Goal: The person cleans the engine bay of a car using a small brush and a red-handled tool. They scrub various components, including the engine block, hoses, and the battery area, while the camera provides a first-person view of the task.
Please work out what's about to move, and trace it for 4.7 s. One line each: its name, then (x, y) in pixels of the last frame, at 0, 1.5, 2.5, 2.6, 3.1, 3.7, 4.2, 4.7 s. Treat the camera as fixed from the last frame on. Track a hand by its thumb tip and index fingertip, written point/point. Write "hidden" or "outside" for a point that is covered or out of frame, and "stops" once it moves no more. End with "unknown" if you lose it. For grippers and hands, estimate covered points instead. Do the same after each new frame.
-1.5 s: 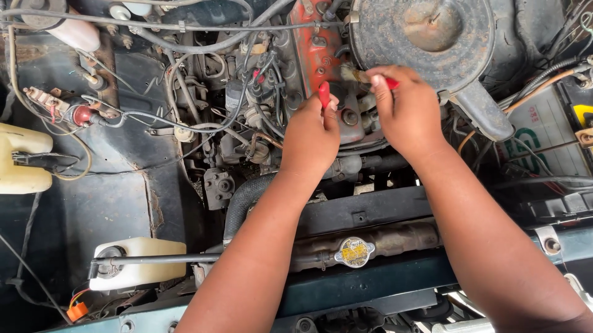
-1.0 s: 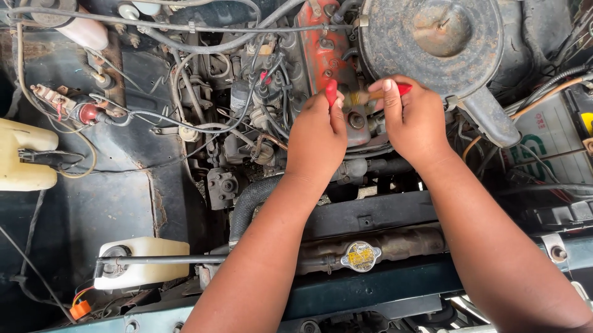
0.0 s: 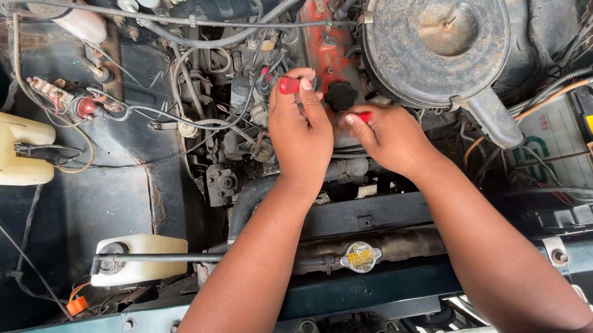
red-handled brush with pale bristles: (352, 120) hidden (319, 182) (327, 177) (323, 244) (357, 306) (329, 327) outside
red-handled tool with dark tip: (294, 87) (390, 153) (252, 234) (251, 240) (246, 243) (238, 232) (230, 228) (151, 291)
left hand: (300, 86)/(310, 75) (378, 147)/(397, 119) (259, 245)/(256, 227) (257, 250)/(255, 232) (257, 252)/(255, 234) (243, 240)/(243, 223) (243, 243)/(239, 225) (157, 303)/(156, 281)
right hand: (350, 112)/(348, 121) (368, 109)/(368, 125) (327, 177)/(325, 176) (335, 171)/(344, 168) (332, 235)/(328, 239) (369, 305)/(352, 282) outside/(327, 306) outside

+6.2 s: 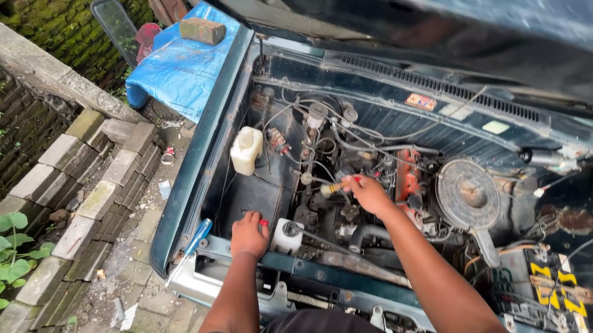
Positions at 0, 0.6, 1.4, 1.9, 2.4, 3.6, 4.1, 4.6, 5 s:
red-handled brush with pale bristles: (341, 185) (336, 107) (317, 117) (310, 184) (316, 210) (319, 216) (282, 173) (266, 131) (258, 133)
left hand: (265, 223)/(261, 220) (266, 225)/(262, 216) (264, 224)/(261, 216) (265, 223)/(262, 213) (270, 222)/(271, 212) (271, 219)/(268, 221) (276, 221)/(272, 220) stops
right hand: (347, 177)/(344, 189) (343, 102)/(341, 101) (317, 120)/(316, 117) (318, 184)/(312, 187) (323, 212)/(318, 211) (320, 212)/(319, 215) (285, 168)/(287, 169) (271, 124)/(268, 135) (267, 125)/(262, 133)

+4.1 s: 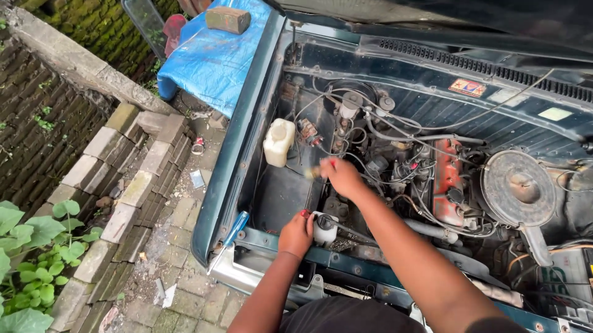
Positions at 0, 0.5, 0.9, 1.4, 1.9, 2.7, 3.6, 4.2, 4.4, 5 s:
red-handled brush with pale bristles: (321, 169) (303, 126) (296, 128) (286, 115) (277, 124) (270, 133) (260, 160) (295, 133) (296, 131) (299, 132)
right hand: (325, 164)/(325, 165) (309, 118)/(305, 130) (305, 120)/(300, 128) (290, 113)/(286, 116) (278, 125)/(276, 132) (277, 117)/(272, 129) (272, 145)/(264, 154) (305, 131)/(296, 133) (309, 126)/(299, 128) (306, 124)/(296, 129)

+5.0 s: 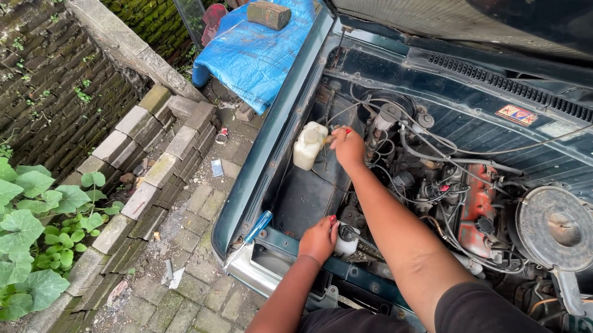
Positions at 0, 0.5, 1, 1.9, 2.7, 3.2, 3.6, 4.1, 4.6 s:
red-handled brush with pale bristles: (335, 137) (333, 142) (317, 140) (330, 147) (325, 169) (323, 172) (331, 164) (336, 165) (329, 171)
right hand: (343, 130)/(331, 134) (339, 134)/(327, 140) (322, 142)/(317, 140) (340, 146)/(329, 147) (341, 167)/(328, 168) (341, 167)/(328, 165) (351, 156)/(337, 159) (350, 162)/(337, 161) (343, 163)/(330, 167)

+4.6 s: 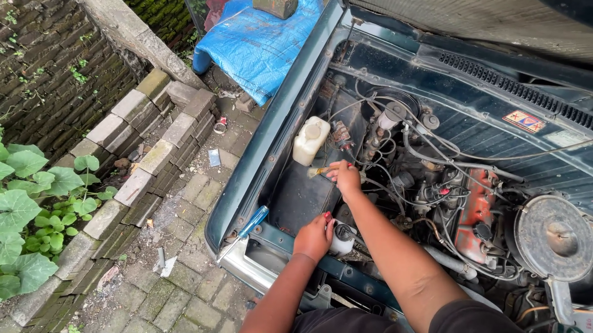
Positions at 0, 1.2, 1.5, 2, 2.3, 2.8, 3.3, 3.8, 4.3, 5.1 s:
red-handled brush with pale bristles: (328, 169) (304, 171) (303, 175) (306, 165) (302, 169) (295, 178) (332, 186) (388, 245) (390, 274) (387, 321)
right hand: (343, 162)/(330, 165) (306, 176)/(303, 170) (304, 177)/(305, 174) (308, 167)/(301, 167) (306, 170)/(299, 168) (303, 174)/(295, 175) (346, 182)/(332, 185) (397, 248)/(387, 242) (404, 285)/(393, 273) outside/(389, 319)

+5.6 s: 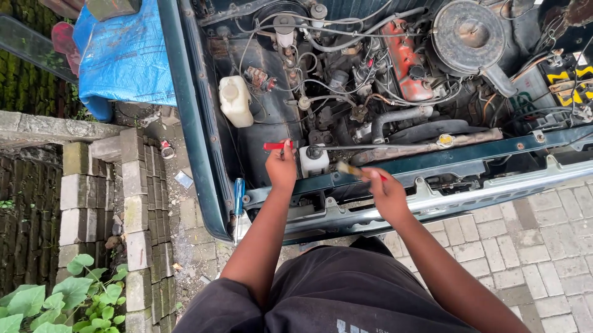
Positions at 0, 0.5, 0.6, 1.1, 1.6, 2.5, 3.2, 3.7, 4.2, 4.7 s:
red-handled brush with pale bristles: (361, 173) (350, 153) (351, 156) (351, 157) (351, 142) (346, 132) (351, 156) (350, 155) (344, 159) (345, 163)
red-handled tool with dark tip: (281, 145) (292, 151) (295, 154) (290, 154) (284, 155) (280, 145) (275, 150) (276, 153) (293, 154) (297, 159)
left hand: (287, 144)/(288, 141) (295, 148)/(299, 145) (299, 150)/(303, 148) (291, 154)/(293, 150) (287, 154)/(290, 151) (286, 143)/(288, 148) (279, 147)/(284, 151) (282, 151)/(284, 155) (298, 156)/(299, 163) (303, 160)/(303, 167)
right hand: (375, 172)/(361, 170) (365, 155)/(352, 152) (365, 155)/(351, 152) (365, 157)/(351, 154) (368, 139)/(353, 141) (354, 128)/(346, 133) (363, 152)/(350, 157) (364, 154)/(349, 152) (358, 156)/(344, 157) (359, 157)/(346, 159)

